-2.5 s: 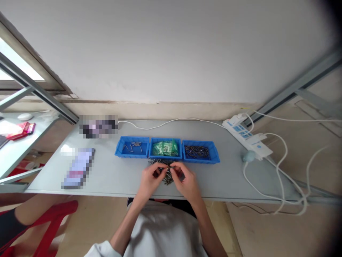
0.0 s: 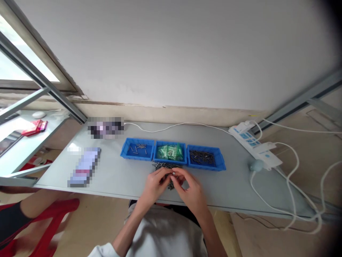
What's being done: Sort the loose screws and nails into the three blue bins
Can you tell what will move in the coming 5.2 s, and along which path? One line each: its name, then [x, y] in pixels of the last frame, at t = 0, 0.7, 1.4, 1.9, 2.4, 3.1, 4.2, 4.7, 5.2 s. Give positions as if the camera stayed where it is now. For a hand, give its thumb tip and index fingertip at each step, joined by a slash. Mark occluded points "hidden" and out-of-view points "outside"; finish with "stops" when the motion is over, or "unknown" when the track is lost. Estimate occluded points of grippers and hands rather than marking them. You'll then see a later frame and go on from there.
silver screw: [172, 173] [172, 173] [173, 172] [172, 173] [149, 157] hidden hidden hidden hidden
left hand: [170, 175]/[174, 174] [169, 174]/[171, 173] [169, 174]/[170, 175] [169, 175]/[170, 176] [148, 158]/[143, 157] [163, 171]/[166, 169] [166, 177]/[173, 171] [168, 177]/[173, 175] [172, 177]/[175, 178]
right hand: [175, 177]/[173, 172] [176, 174]/[173, 171] [175, 176]/[173, 173] [174, 177]/[172, 174] [178, 177]/[174, 174] [183, 181]/[182, 180] [176, 179]/[173, 175] stops

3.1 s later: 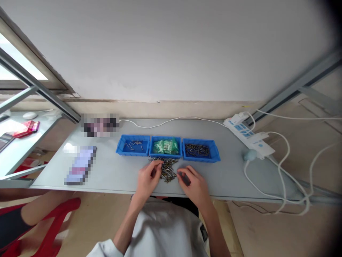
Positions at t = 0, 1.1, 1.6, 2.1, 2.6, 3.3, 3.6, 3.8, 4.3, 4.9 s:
dark screw: hidden [167, 167] [168, 167] [168, 168] [169, 167] [169, 165] [169, 166] [170, 167] [201, 145] hidden
left hand: [159, 165]/[162, 164] [162, 170]/[168, 164] [164, 171]/[169, 168] [167, 171]/[171, 171] [168, 169]/[170, 168] [167, 168]/[170, 167] [167, 167]/[171, 166] [168, 168]/[171, 169] [159, 163]/[160, 158] [161, 163]/[164, 164]
right hand: [179, 174]/[178, 173] [171, 172]/[169, 168] [171, 170]/[168, 166] [172, 171]/[168, 168] [173, 170]/[169, 166] [173, 169]/[170, 166] [173, 169]/[170, 167] [173, 169]/[170, 167] [201, 149]/[201, 144] [177, 171]/[176, 174]

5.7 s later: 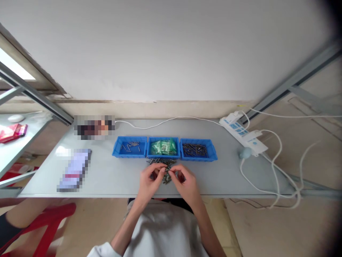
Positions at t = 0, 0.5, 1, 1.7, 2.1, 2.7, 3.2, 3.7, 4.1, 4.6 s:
dark screw: hidden hidden hidden hidden [173, 177] [168, 170] [169, 169] [169, 170] [168, 171] [199, 143]
left hand: [163, 168]/[165, 167] [166, 171]/[169, 169] [160, 168]/[166, 170] [159, 166]/[163, 167] [162, 167]/[165, 165] [166, 171]/[166, 171] [167, 171]/[168, 169] [167, 172]/[167, 173] [167, 173]/[167, 175] [162, 166]/[164, 165]
right hand: [171, 172]/[171, 174] [170, 172]/[169, 171] [170, 171]/[166, 165] [173, 183]/[168, 183] [175, 177]/[174, 180] [171, 170]/[170, 173] [172, 170]/[171, 172] [172, 173]/[171, 170] [171, 174]/[170, 173] [199, 144]/[200, 142]

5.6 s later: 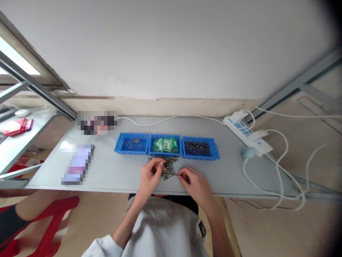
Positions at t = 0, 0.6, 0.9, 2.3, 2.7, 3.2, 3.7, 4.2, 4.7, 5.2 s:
dark screw: [176, 175] [171, 167] [170, 166] [173, 167] [172, 168] [171, 166] [175, 162] hidden hidden hidden
dark screw: hidden hidden hidden hidden hidden hidden hidden hidden [180, 170] [171, 166]
left hand: [163, 161]/[165, 163] [170, 168]/[170, 169] [166, 164]/[164, 165] [169, 168]/[173, 167] [168, 168]/[168, 169] [168, 168]/[169, 169] [168, 167]/[169, 165] [162, 162]/[164, 163] [163, 162]/[165, 166] [168, 166]/[169, 167]
right hand: [181, 175]/[179, 178] [173, 169]/[173, 171] [174, 168]/[172, 168] [176, 171]/[174, 174] [175, 170]/[173, 174] [174, 169]/[172, 166] [178, 163]/[177, 161] [178, 174]/[177, 172] [180, 171]/[181, 173] [173, 168]/[171, 168]

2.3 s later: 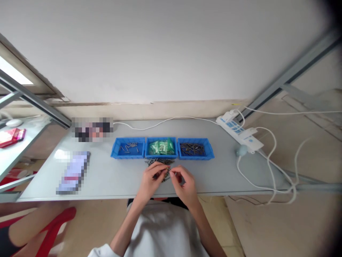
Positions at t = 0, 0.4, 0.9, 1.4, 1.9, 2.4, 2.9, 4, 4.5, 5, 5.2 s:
dark screw: hidden hidden hidden hidden hidden [177, 172] [167, 168] [167, 169] [196, 145] hidden hidden
left hand: [166, 170]/[169, 169] [165, 171]/[165, 171] [165, 171]/[166, 171] [165, 169]/[165, 168] [159, 164]/[161, 166] [160, 165]/[162, 168] [164, 169]/[166, 169] [164, 170]/[166, 171] [160, 167]/[161, 165] stops
right hand: [172, 173]/[171, 176] [171, 172]/[170, 176] [171, 171]/[169, 168] [174, 165]/[173, 163] [175, 176]/[174, 174] [177, 173]/[178, 175] [169, 170]/[168, 171] [170, 171]/[167, 169] [196, 147]/[197, 144] [169, 168]/[167, 166] [170, 168]/[169, 168]

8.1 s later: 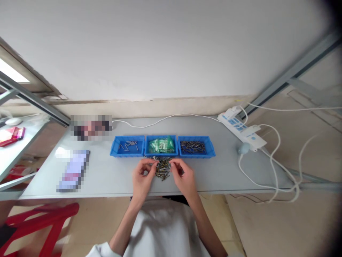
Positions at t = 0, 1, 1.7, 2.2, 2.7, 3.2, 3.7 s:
dark screw: hidden hidden [167, 165] [165, 165] [166, 166] [193, 145] hidden
left hand: [155, 163]/[153, 163] [154, 162]/[156, 161] [165, 168]/[167, 168] [162, 168]/[161, 167] [163, 169]/[165, 168] [159, 164]/[161, 164] [159, 163]/[161, 164]
right hand: [173, 164]/[170, 164] [165, 167]/[164, 166] [170, 167]/[168, 166] [169, 168]/[167, 165] [169, 168]/[167, 166] [193, 148]/[193, 145] [172, 166]/[169, 165]

